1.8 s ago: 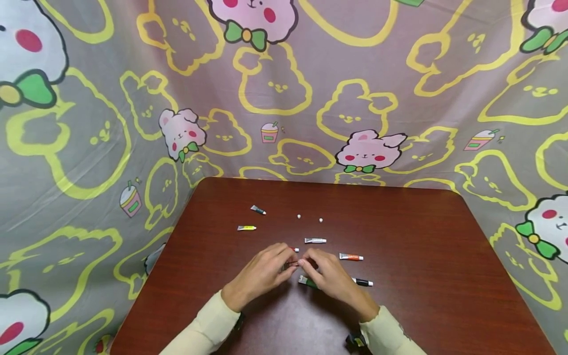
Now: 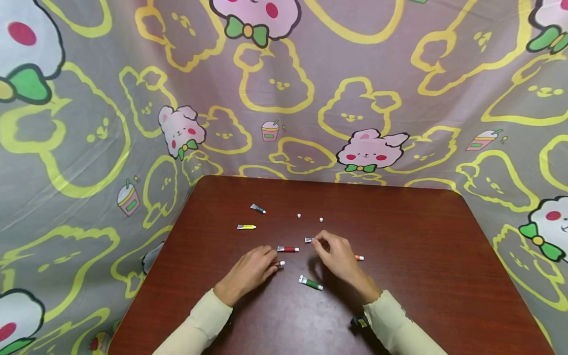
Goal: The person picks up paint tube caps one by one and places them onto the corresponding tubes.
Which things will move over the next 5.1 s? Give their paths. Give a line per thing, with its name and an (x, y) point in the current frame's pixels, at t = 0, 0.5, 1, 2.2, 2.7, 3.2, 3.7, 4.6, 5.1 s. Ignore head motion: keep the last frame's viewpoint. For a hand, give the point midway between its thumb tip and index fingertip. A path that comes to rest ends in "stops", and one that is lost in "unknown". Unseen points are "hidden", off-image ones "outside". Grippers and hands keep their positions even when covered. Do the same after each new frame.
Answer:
yellow paint tube: (247, 227) (247, 227) (247, 227) (251, 228) (253, 228) (257, 229) (281, 234) (298, 246) (297, 251)
small white cap: (321, 219) (321, 219) (321, 219) (321, 219) (323, 222) (319, 223) (311, 233) (307, 246) (306, 250)
left hand: (275, 267) (272, 271) (270, 266) (251, 229) (251, 231) (256, 230) (280, 236) (298, 249) (298, 254)
right hand: (312, 243) (317, 233) (323, 225) (325, 218) (320, 223) (317, 222) (308, 236) (301, 248) (301, 253)

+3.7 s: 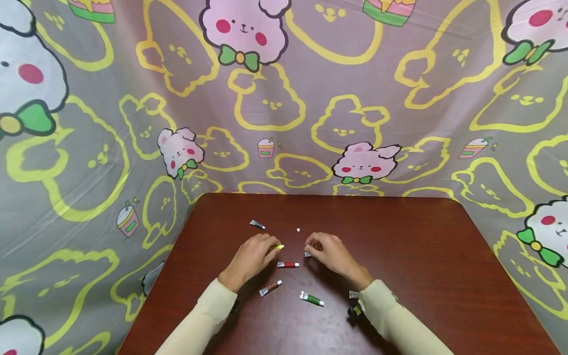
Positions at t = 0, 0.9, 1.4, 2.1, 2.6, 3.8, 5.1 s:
yellow paint tube: (278, 248) (294, 259) (294, 264) (294, 265) (294, 262) (295, 260) (273, 258)
small white cap: (307, 246) (302, 259) (302, 263) (301, 263) (300, 260) (301, 259) (277, 257)
left hand: (278, 249) (296, 262) (296, 267) (297, 267) (296, 265) (298, 263) (274, 260)
right hand: (306, 249) (299, 261) (299, 266) (299, 264) (298, 263) (300, 258) (305, 240)

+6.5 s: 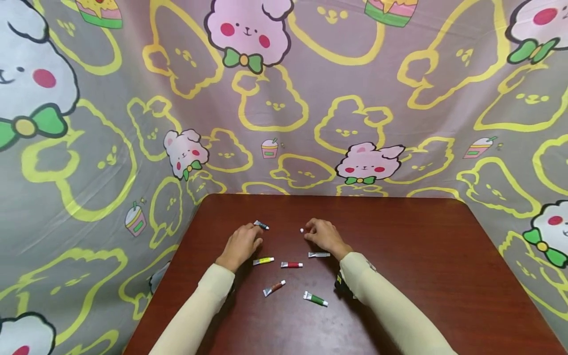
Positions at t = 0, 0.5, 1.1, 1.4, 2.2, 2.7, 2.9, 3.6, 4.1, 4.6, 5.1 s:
dark teal paint tube: (262, 225) (264, 227) (267, 225) (274, 226) (287, 230) (295, 234) (298, 236) (306, 252) (310, 254) (309, 252) (312, 246)
small white cap: (302, 230) (302, 231) (302, 229) (302, 228) (309, 228) (313, 235) (315, 237) (314, 250) (316, 253) (316, 249) (319, 244)
left hand: (261, 239) (260, 225) (264, 227) (271, 228) (285, 234) (293, 238) (296, 241) (306, 257) (309, 259) (309, 256) (312, 249)
right hand: (306, 233) (302, 234) (301, 233) (302, 232) (307, 231) (312, 238) (313, 241) (312, 254) (315, 256) (314, 254) (317, 250)

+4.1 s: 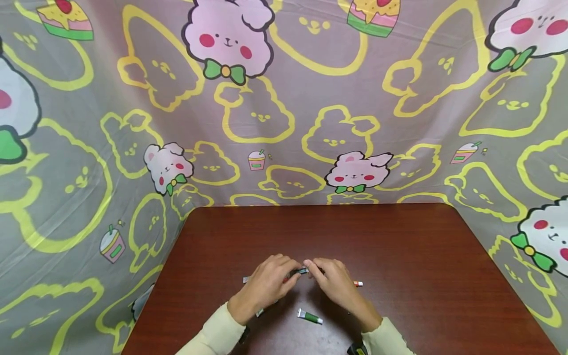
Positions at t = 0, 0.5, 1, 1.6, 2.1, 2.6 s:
dark teal paint tube: (301, 270) (301, 268) (304, 261) (307, 264) (317, 272) (323, 289)
small white cap: (307, 269) (307, 266) (311, 260) (314, 264) (324, 272) (329, 289)
left hand: (301, 274) (301, 270) (303, 264) (308, 268) (315, 276) (319, 291)
right hand: (307, 270) (306, 268) (309, 264) (313, 266) (323, 267) (337, 267)

